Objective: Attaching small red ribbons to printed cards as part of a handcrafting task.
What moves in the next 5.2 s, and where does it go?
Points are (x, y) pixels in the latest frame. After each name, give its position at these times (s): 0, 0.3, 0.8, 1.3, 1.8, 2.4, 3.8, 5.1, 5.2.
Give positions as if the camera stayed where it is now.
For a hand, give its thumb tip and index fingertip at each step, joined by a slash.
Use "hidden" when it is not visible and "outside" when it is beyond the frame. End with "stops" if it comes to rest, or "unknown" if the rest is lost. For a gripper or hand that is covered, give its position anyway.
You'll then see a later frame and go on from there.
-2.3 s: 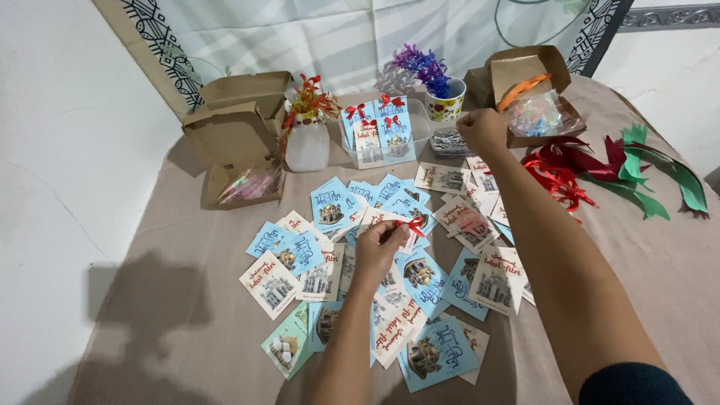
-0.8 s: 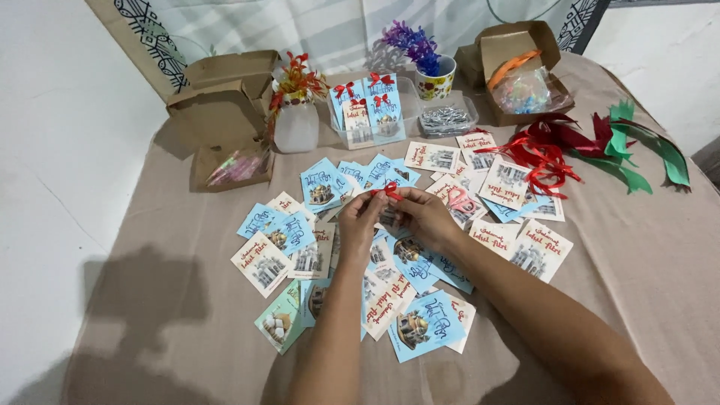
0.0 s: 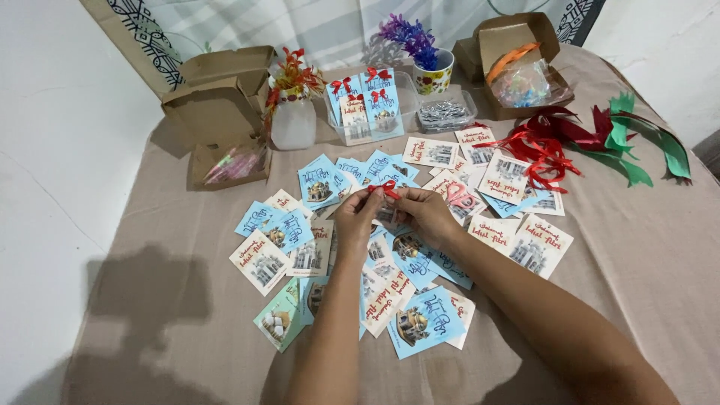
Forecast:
thin silver twist tie: hidden hidden hidden (385, 191) hidden hidden (394, 193) (408, 203) (408, 203)
left hand: (383, 190)/(384, 192) (383, 189)/(384, 192) (382, 190)/(381, 194) (369, 188)/(372, 197) (376, 196)/(381, 201) (380, 197)/(381, 207) (388, 198)/(390, 191) (385, 196)/(390, 200) (387, 197)/(390, 199)

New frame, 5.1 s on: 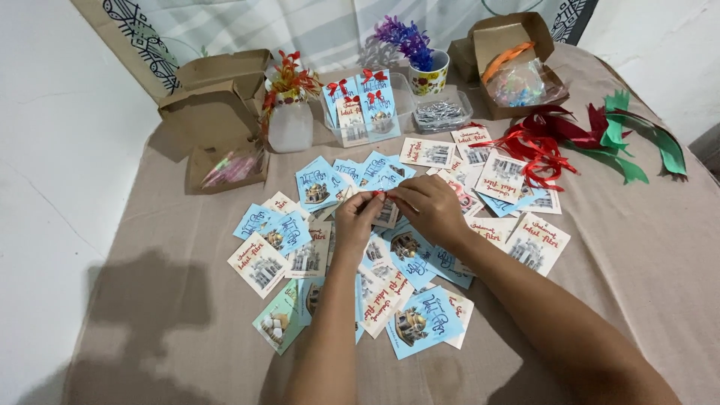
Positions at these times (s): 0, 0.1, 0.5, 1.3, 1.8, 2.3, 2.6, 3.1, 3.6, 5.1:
thin silver twist tie: (405, 202) (405, 202) (389, 189) hidden hidden hidden (404, 203) (390, 188) hidden hidden

